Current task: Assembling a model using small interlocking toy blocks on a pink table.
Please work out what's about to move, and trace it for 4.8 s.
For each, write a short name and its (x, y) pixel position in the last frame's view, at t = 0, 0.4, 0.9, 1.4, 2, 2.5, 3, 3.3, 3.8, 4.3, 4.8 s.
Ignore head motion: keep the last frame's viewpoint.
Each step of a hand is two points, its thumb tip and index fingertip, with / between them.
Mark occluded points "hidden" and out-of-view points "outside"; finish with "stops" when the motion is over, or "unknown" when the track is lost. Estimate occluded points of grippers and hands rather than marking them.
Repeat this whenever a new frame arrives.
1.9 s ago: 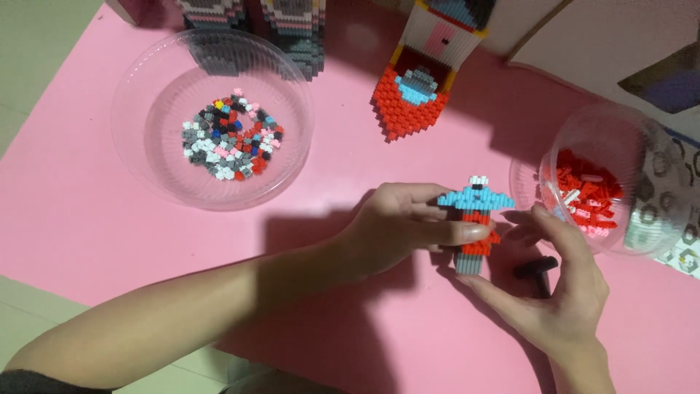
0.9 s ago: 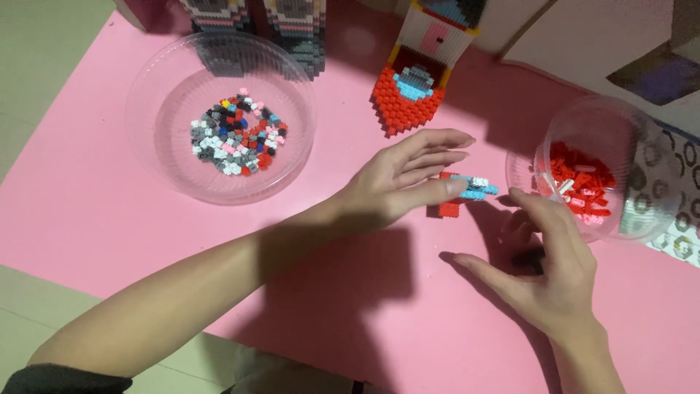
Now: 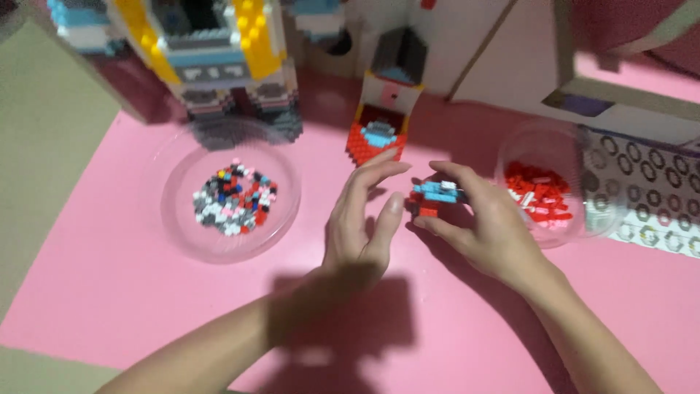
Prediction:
left hand: (394, 198)/(403, 168) (405, 194)/(403, 163) (413, 200)/(403, 167) (475, 244)/(475, 255) (505, 193)/(513, 204) (606, 184)/(602, 184) (519, 261)/(525, 267) (498, 252)/(508, 259) (490, 228)/(521, 238) (505, 235)/(533, 235) (509, 245)/(527, 247)
right hand: (416, 223)/(430, 166) (423, 206)/(443, 154) (434, 214)/(475, 136) (548, 194)/(556, 204) (564, 200)/(571, 202) (579, 195)/(567, 196) (571, 284)/(559, 284) (558, 205)/(551, 206) (577, 201)/(577, 212) (577, 200)/(573, 204) (539, 206)/(564, 211)

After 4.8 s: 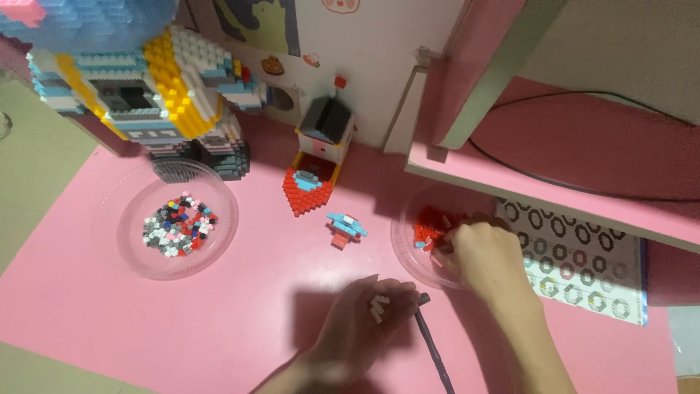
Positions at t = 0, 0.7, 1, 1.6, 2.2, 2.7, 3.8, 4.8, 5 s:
long white block: hidden hidden hidden hidden hidden hidden (362, 317) (337, 316) (335, 315)
left hand: (388, 287)/(401, 290) (378, 273)/(389, 280) (390, 276)/(399, 287) (372, 278)/(406, 287) (350, 272)/(384, 279) (381, 289)/(395, 294) (340, 336)/(365, 303) (313, 297)/(308, 310) (328, 305)/(310, 303)
right hand: (444, 253)/(466, 259) (462, 252)/(459, 247) (460, 292)/(454, 283) (448, 287)/(443, 278) (459, 246)/(460, 256) (422, 321)/(417, 310) (392, 317)/(394, 305) (343, 321)/(344, 316) (335, 331)/(339, 320)

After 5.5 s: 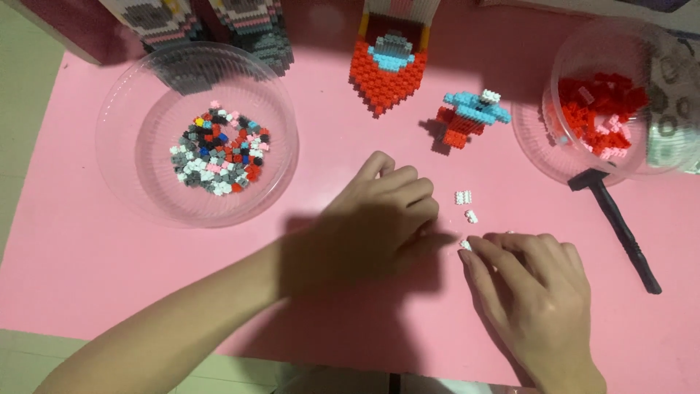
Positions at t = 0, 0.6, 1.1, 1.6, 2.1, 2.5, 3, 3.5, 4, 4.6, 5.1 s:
long white block: (466, 245) (461, 269) (460, 269) (461, 267) (464, 268) (464, 269) (461, 269) (450, 265) stops
long white block: hidden hidden (426, 243) (430, 242) (433, 241) (436, 241) (439, 251) (441, 260) stops
left hand: (449, 236)/(413, 233) (429, 267)/(403, 254) (412, 246)/(397, 253) (424, 246)/(427, 234) (436, 258)/(427, 259) (433, 246)/(433, 237) (449, 264)/(433, 260) (440, 251)/(432, 250) (433, 243)/(422, 253) (442, 252)/(428, 251) (430, 248)/(413, 265)
right hand: (467, 251)/(473, 243) (452, 279)/(473, 263) (454, 285)/(464, 260) (461, 275)/(465, 255) (461, 279)/(471, 256) (464, 279)/(470, 258) (458, 284)/(466, 262) (448, 278)/(453, 252) (446, 273)/(451, 252) (445, 271)/(453, 252) (448, 276)/(450, 262)

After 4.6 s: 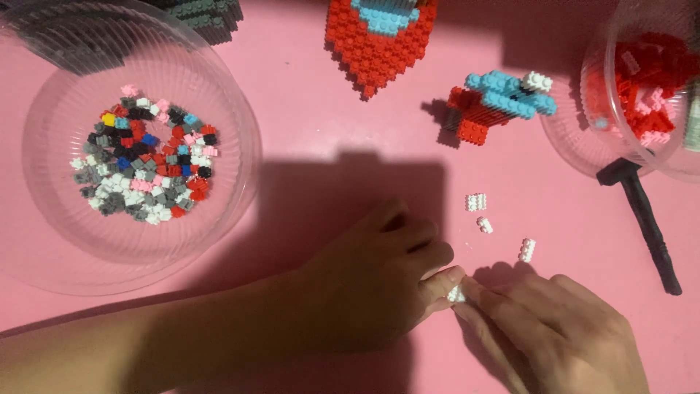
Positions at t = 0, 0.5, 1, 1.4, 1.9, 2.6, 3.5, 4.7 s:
left hand: (457, 284)/(438, 279) (441, 278)/(420, 295) (453, 290)/(441, 281) (452, 284)/(430, 286) (451, 289)/(433, 283) (450, 289)/(428, 285) (422, 272)/(396, 306) (457, 290)/(431, 290)
right hand: (460, 305)/(470, 283) (462, 309)/(464, 291) (465, 314)/(474, 288) (463, 315)/(474, 283) (458, 308)/(465, 277) (456, 307)/(466, 280) (463, 303)/(459, 286) (543, 295)/(572, 287)

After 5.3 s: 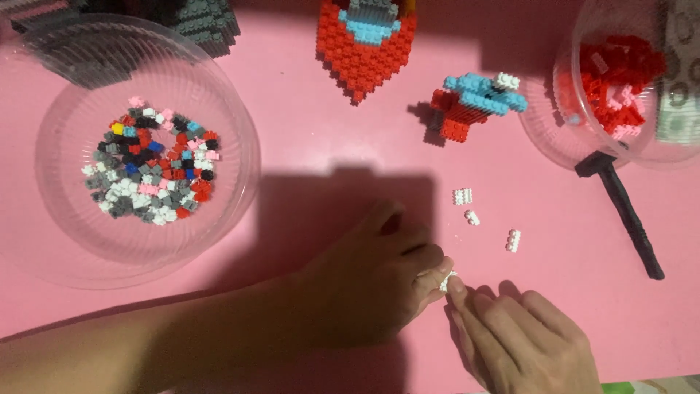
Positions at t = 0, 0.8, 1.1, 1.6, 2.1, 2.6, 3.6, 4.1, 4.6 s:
long white block: (513, 240) (508, 259) (466, 292) (467, 293) (465, 291) (462, 289) (452, 291) stops
left hand: (434, 274)/(411, 286) (447, 290)/(428, 275) (447, 289)/(422, 276) (447, 286)/(416, 278) (449, 280)/(411, 278) (444, 288)/(413, 279) (444, 277)/(405, 279) (436, 275)/(401, 283) (438, 274)/(406, 281)
right hand: (449, 306)/(453, 284) (507, 273)/(512, 250) (465, 304)/(471, 285) (459, 315)/(473, 285) (460, 307)/(464, 278) (455, 298)/(461, 278) (449, 299)/(452, 276) (452, 303)/(452, 278) (446, 300)/(455, 282)

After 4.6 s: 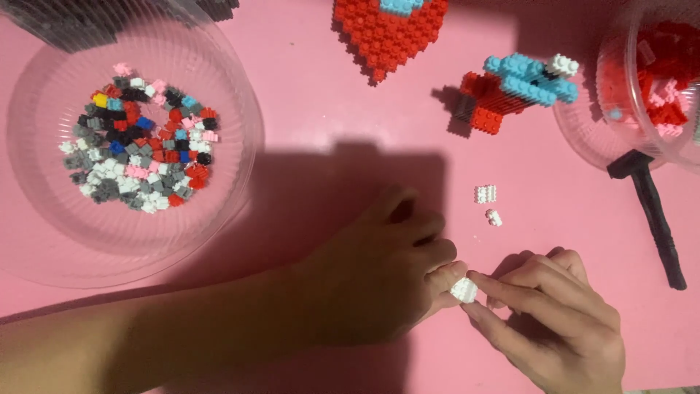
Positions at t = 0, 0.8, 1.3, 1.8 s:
long white block: (464, 290) (470, 291) (478, 293) (475, 295)
long white block: (457, 288) (463, 289) (471, 291) (469, 293)
long white block: (470, 292) (537, 250) stops
left hand: (459, 275)/(422, 281) (468, 274)/(423, 287) (479, 291)/(466, 273) (467, 289)/(464, 273)
right hand: (462, 301)/(475, 283) (506, 250)/(526, 264) (456, 183)/(434, 173) (423, 201)/(404, 174)

